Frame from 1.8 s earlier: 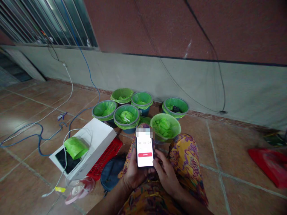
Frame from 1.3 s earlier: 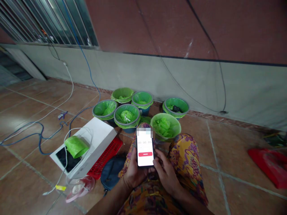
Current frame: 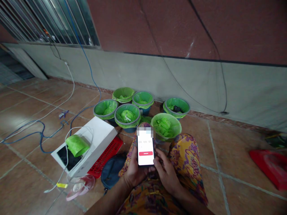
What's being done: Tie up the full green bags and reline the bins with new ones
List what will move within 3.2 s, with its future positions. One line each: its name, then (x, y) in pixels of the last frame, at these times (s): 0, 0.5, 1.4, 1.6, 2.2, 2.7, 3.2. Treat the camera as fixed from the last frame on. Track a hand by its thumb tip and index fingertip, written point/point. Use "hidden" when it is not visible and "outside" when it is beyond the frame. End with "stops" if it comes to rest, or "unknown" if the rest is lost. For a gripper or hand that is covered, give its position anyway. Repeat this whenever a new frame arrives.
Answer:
smartphone: (145, 146) (146, 146) (123, 140) (112, 139) (105, 137) stops
left hand: (137, 147)/(153, 150) (137, 147)/(154, 149) (116, 143)/(131, 141) (106, 143)/(119, 139) (100, 139)/(111, 136) (101, 138)/(112, 134) (97, 141)/(110, 135)
right hand: (154, 159)/(153, 149) (154, 159)/(153, 148) (132, 152)/(133, 141) (122, 151)/(122, 141) (116, 146)/(114, 141) (116, 141)/(114, 138) (113, 142)/(112, 139)

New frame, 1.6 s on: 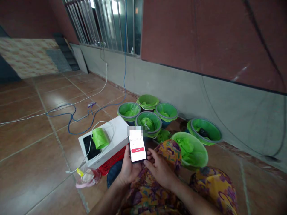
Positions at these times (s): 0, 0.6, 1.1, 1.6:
smartphone: (137, 145) (126, 138) (126, 136) (124, 136)
left hand: (130, 147)/(144, 148) (122, 139)/(132, 139) (121, 137)/(132, 137) (116, 139)/(130, 137)
right hand: (145, 162)/(145, 150) (134, 151)/(133, 145) (133, 146)/(132, 141) (131, 145)/(130, 142)

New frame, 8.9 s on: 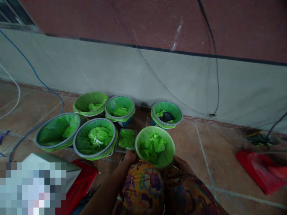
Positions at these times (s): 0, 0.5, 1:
left hand: (134, 156)/(136, 155) (133, 155)/(132, 147) (131, 146)/(130, 146)

